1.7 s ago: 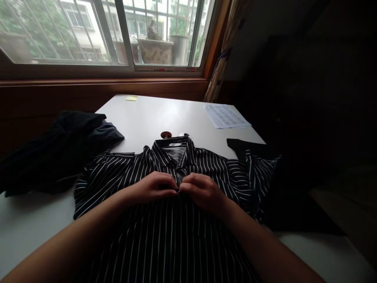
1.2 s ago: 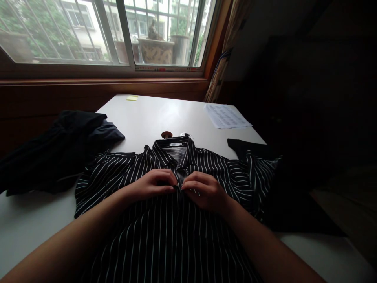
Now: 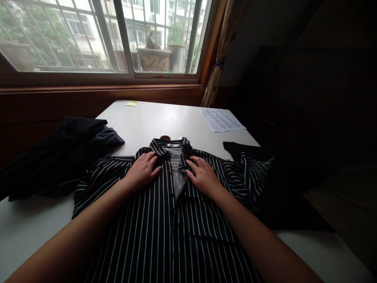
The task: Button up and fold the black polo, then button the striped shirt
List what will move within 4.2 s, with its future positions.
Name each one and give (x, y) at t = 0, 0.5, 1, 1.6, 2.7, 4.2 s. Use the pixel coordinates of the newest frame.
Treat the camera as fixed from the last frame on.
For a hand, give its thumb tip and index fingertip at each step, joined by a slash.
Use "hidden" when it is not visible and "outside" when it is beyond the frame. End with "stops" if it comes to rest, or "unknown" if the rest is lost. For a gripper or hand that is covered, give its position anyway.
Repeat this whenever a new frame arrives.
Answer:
black shirt with white stripes: (175, 214) (174, 205) (173, 194) (172, 193) (170, 199) (174, 196)
left hand: (161, 167)/(159, 157) (163, 153)/(159, 144) (164, 144)/(160, 137) (168, 159)/(168, 161) (169, 186)/(166, 186) (174, 187)/(173, 187)
right hand: (188, 171)/(187, 162) (188, 156)/(187, 148) (188, 147)/(187, 140) (186, 145)/(188, 138) (174, 191)/(172, 188) (178, 186)/(178, 187)

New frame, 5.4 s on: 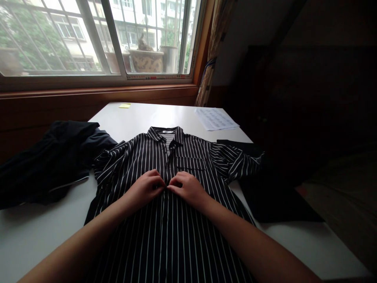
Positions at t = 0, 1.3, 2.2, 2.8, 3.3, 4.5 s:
right hand: (169, 188)/(171, 188) (171, 188)/(170, 181) (171, 188)/(168, 189) (174, 189)/(172, 189) (176, 207)/(165, 198) (170, 211)/(169, 214)

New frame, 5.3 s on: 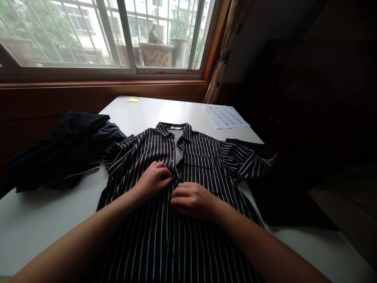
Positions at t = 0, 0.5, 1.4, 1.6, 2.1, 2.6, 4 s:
black shirt with white stripes: (175, 194) (176, 194) (176, 194) (178, 193) (180, 195) (184, 196) (180, 191)
left hand: (171, 179)/(171, 180) (171, 179)/(172, 180) (163, 159)/(164, 161) (163, 148)/(163, 150) (168, 153)/(170, 154) (184, 178)/(186, 179) (179, 170)/(178, 170)
right hand: (174, 205)/(175, 207) (182, 210)/(182, 213) (189, 183)/(187, 185) (195, 170)/(193, 170) (184, 183)/(178, 181) (191, 182)/(188, 181) (194, 183)/(189, 182)

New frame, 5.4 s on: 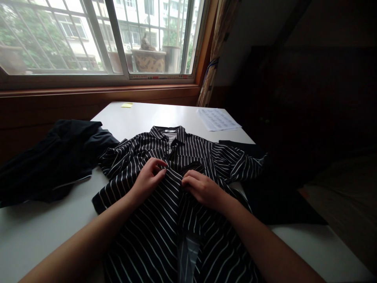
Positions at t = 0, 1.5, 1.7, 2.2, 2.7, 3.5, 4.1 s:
left hand: (166, 170)/(167, 166) (180, 190)/(179, 190) (179, 190)/(179, 191) (161, 166)/(159, 167) (177, 189)/(175, 189) (170, 173)/(174, 176) (168, 178)/(168, 170)
right hand: (186, 187)/(182, 188) (188, 187)/(184, 185) (188, 188)/(183, 187) (207, 179)/(204, 178) unknown

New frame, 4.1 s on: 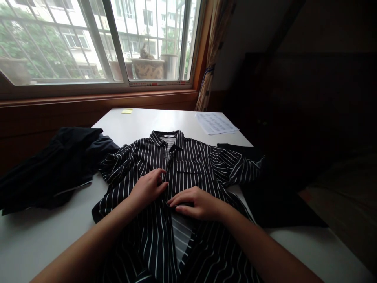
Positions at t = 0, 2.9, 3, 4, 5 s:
black shirt with white stripes: (172, 200) hidden (64, 166) (48, 170) (48, 170)
black polo shirt: (270, 195) (270, 195) (270, 195) (273, 188) (193, 192)
right hand: (180, 212)/(169, 208) (192, 181)/(187, 172) (192, 183)/(186, 174) (235, 171)/(241, 166) (181, 176)/(179, 176)

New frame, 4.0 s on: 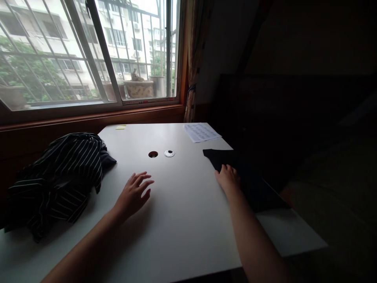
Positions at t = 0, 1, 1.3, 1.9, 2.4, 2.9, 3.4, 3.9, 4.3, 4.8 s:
black polo shirt: (246, 181) (179, 187) (160, 196) (183, 198) (194, 199) (170, 203) (168, 202) (185, 198) stops
left hand: (149, 189)/(155, 183) (150, 190)/(152, 181) (139, 180)/(135, 168) (154, 200)/(157, 183) (164, 213)/(166, 210) (132, 175)/(130, 169) (125, 172)/(122, 168) (171, 237)/(182, 216) (144, 195)/(147, 198) (118, 178)/(123, 174)
right hand: (219, 171)/(223, 166) (171, 178)/(171, 178) (164, 171)/(161, 173) unknown

